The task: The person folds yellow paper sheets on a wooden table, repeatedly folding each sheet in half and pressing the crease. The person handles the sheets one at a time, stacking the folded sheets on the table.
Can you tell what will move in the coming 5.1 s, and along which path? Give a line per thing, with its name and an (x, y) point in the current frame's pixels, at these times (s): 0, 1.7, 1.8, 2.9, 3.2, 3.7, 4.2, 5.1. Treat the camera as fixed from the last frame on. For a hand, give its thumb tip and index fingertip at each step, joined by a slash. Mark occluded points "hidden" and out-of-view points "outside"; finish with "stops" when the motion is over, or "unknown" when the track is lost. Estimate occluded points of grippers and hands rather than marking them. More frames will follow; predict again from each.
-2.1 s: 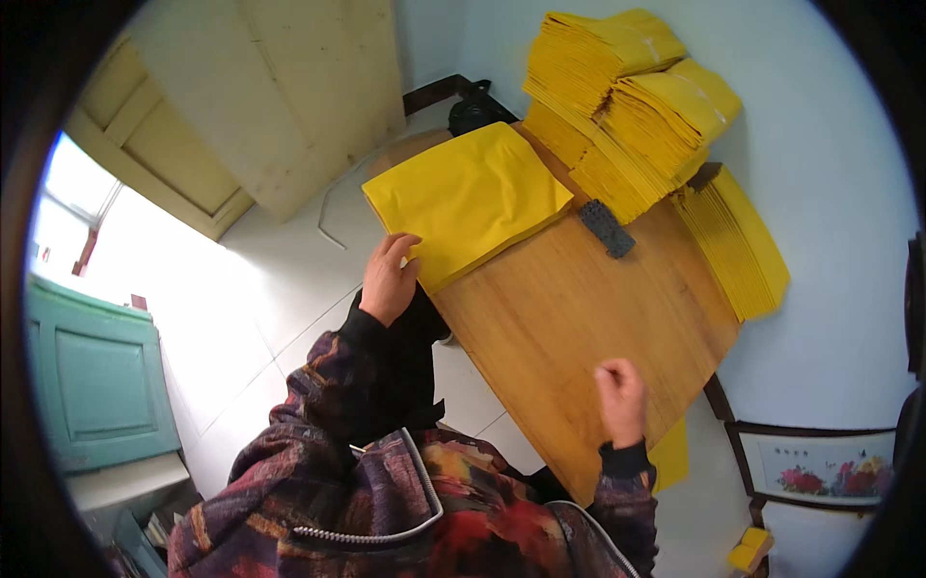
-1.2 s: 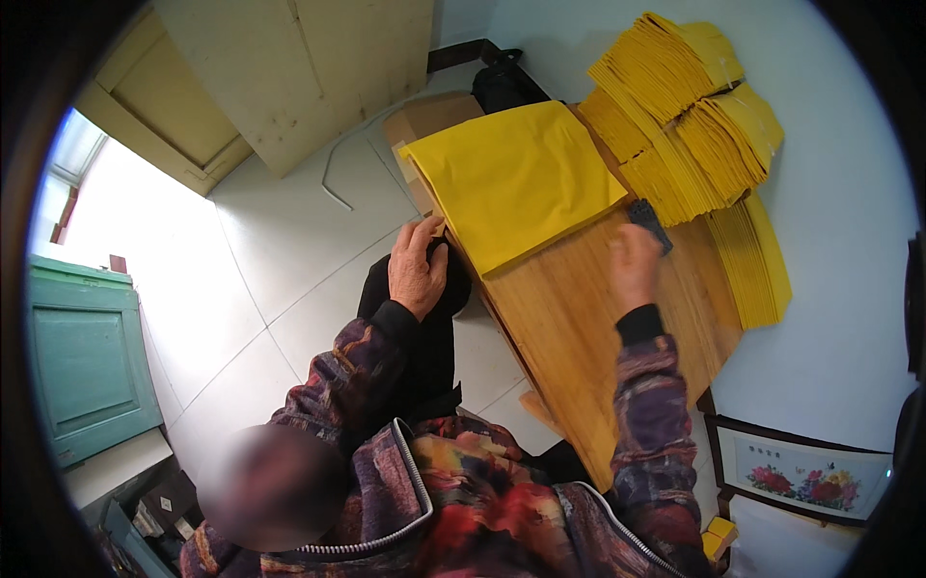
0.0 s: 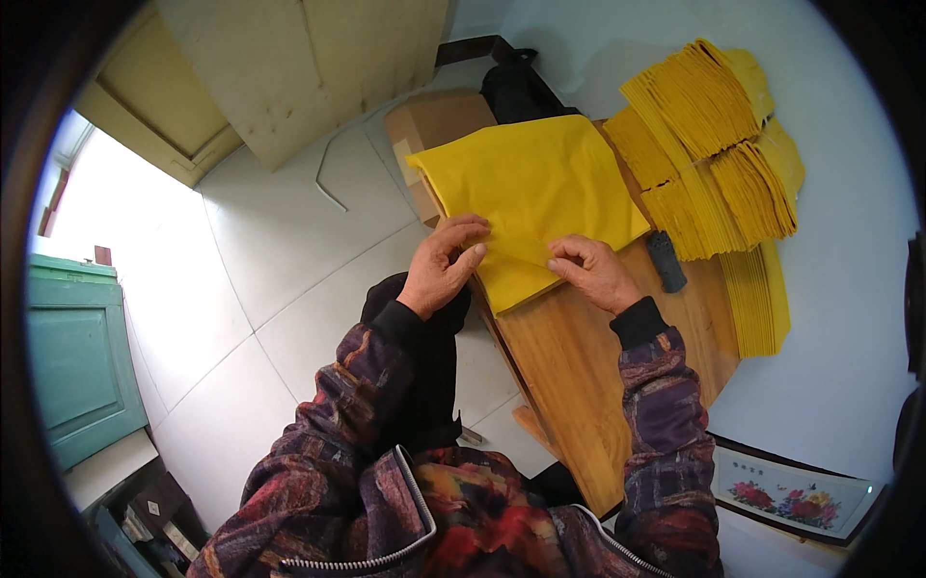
left hand: (477, 252)/(484, 237) (477, 249)/(475, 243) (477, 248)/(476, 242) (465, 238)/(465, 235) (464, 239)/(465, 236) (474, 234)/(474, 231) stops
right hand: (550, 263)/(554, 262) (551, 266)/(558, 258) (553, 263)/(561, 255) (590, 271)/(592, 263) (657, 271)/(661, 268) (565, 298)/(566, 278) (542, 284)/(544, 281) (555, 274)/(560, 260)

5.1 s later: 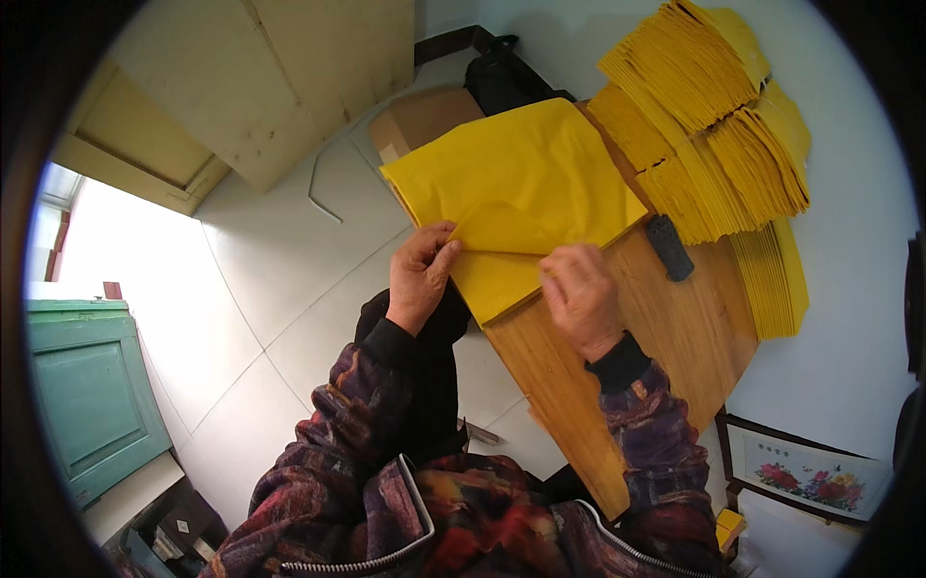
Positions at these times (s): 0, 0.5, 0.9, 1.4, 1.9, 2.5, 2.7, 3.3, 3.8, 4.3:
right hand: (545, 275)/(547, 260) (533, 293)/(533, 287) (533, 285)/(538, 280) (534, 243)/(542, 242) (539, 291)/(531, 280) (537, 284)/(543, 280) (537, 277)/(543, 274) (538, 296)/(531, 277) (536, 288)/(541, 283) (535, 287)/(540, 281)

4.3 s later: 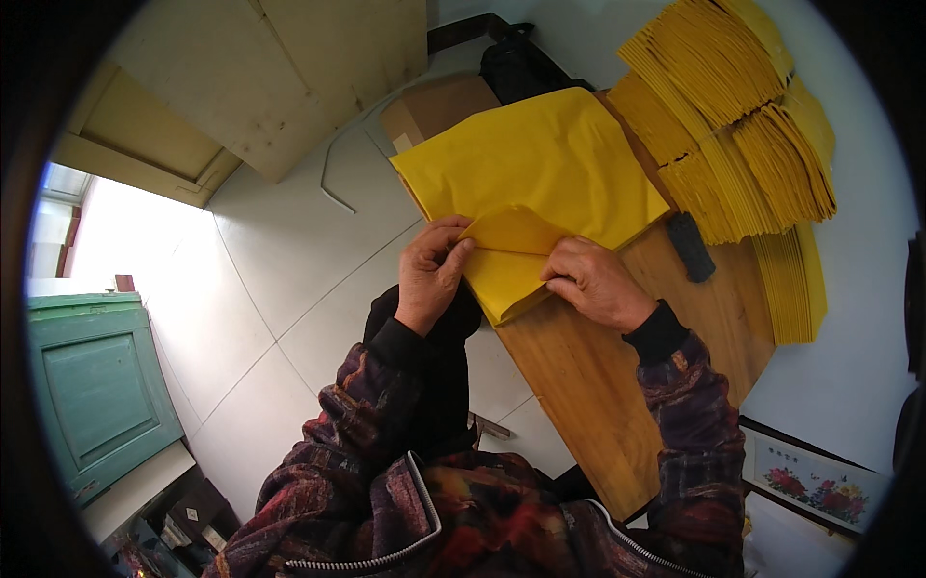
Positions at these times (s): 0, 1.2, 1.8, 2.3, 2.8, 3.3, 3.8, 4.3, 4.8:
left hand: (469, 242)/(469, 236) (473, 248)/(471, 239) (462, 242)/(464, 236) (467, 239)/(467, 230) (470, 240)/(470, 232) (469, 241)/(469, 236) (463, 274)/(472, 239) (473, 243)/(469, 240) (471, 250)/(473, 242)
right hand: (551, 285)/(556, 279) (554, 260)/(561, 263) (656, 259)/(664, 246) (670, 262)/(678, 253) (547, 290)/(542, 280) (548, 284)/(553, 277) (544, 278)/(550, 272) (547, 283)/(557, 265) (550, 279)/(551, 276)

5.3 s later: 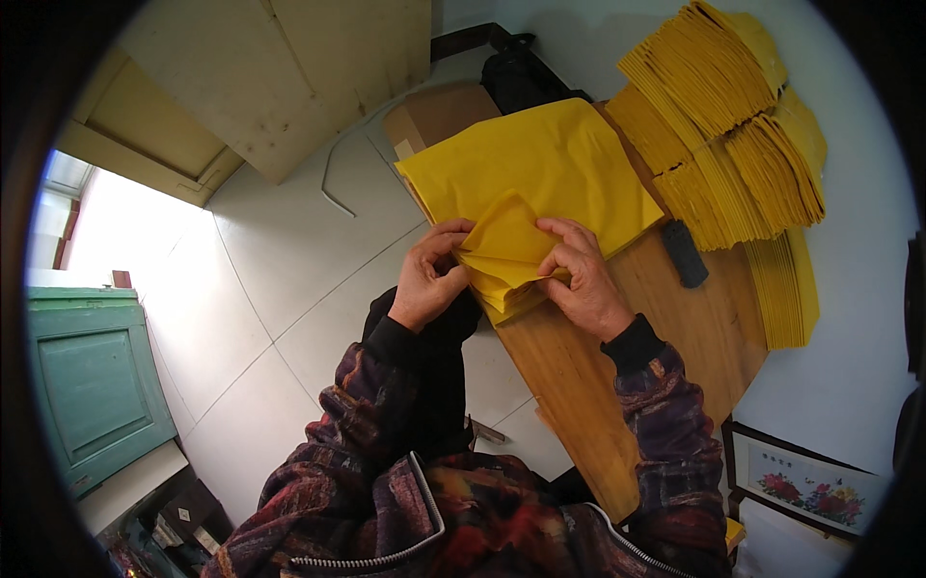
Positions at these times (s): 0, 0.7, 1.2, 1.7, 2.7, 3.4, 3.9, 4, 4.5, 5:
left hand: (462, 271)/(477, 248) (466, 264)/(478, 245) (472, 242)/(471, 240) (467, 252)/(473, 242) (472, 243)/(472, 241) (472, 249)/(475, 242) (458, 268)/(473, 247) (460, 270)/(476, 247) (474, 243)/(473, 243) (472, 246)/(473, 246)

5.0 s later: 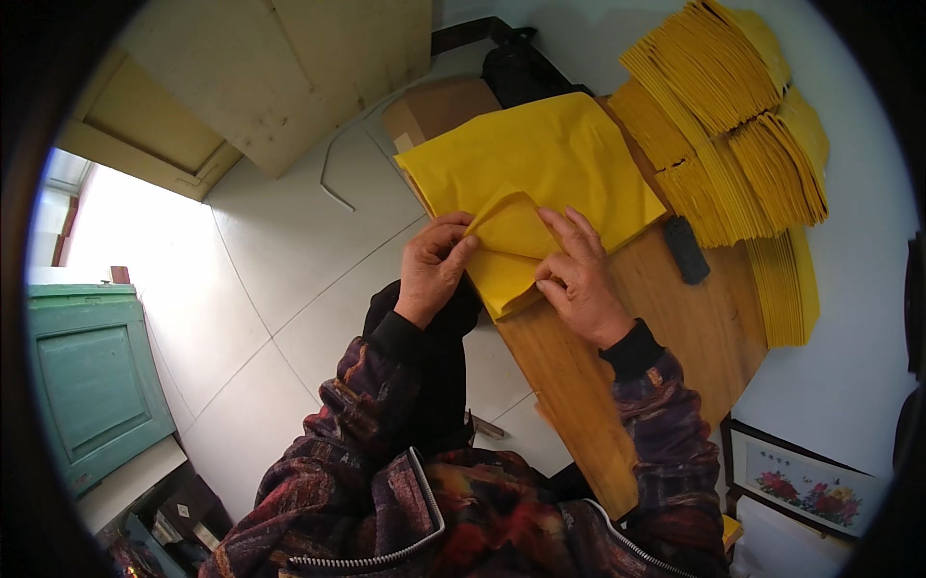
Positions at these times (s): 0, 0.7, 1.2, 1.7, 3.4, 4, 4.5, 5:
left hand: (473, 241)/(473, 240) (469, 239)/(470, 235) (473, 237)/(472, 235) (474, 240)/(473, 237) (472, 241)/(471, 239) (457, 265)/(471, 242) (464, 260)/(475, 240) (472, 239)/(470, 238)
right hand: (543, 281)/(547, 276) (673, 259)/(679, 253) (562, 300)/(565, 281) (536, 289)/(537, 283) (541, 287)/(543, 276) (540, 280)/(548, 277) (539, 280)/(546, 275) (539, 305)/(544, 278)

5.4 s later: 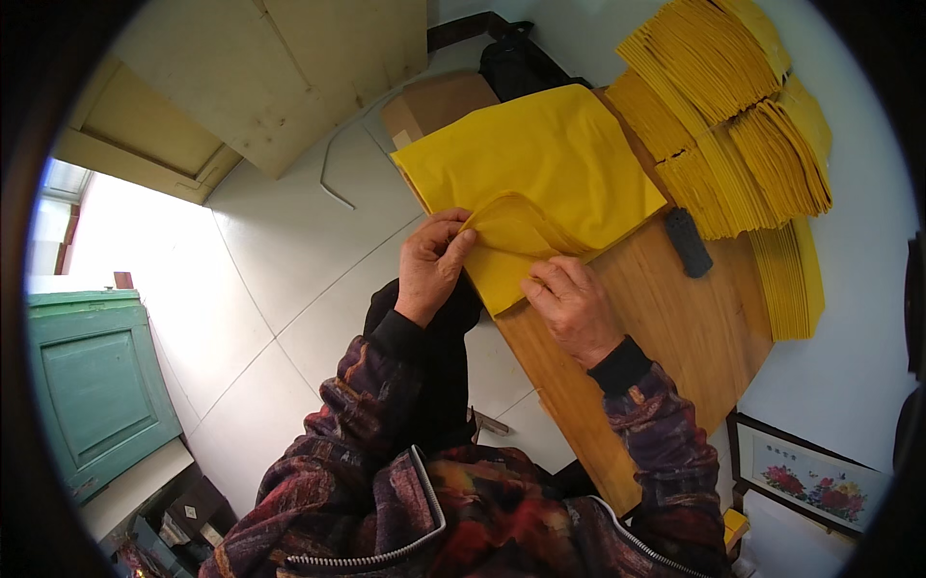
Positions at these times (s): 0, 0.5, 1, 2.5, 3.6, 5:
right hand: (539, 299)/(526, 277) (535, 292)/(532, 282) (537, 284)/(541, 277) (542, 287)/(545, 277) (524, 289)/(529, 286) (531, 288)/(532, 283)

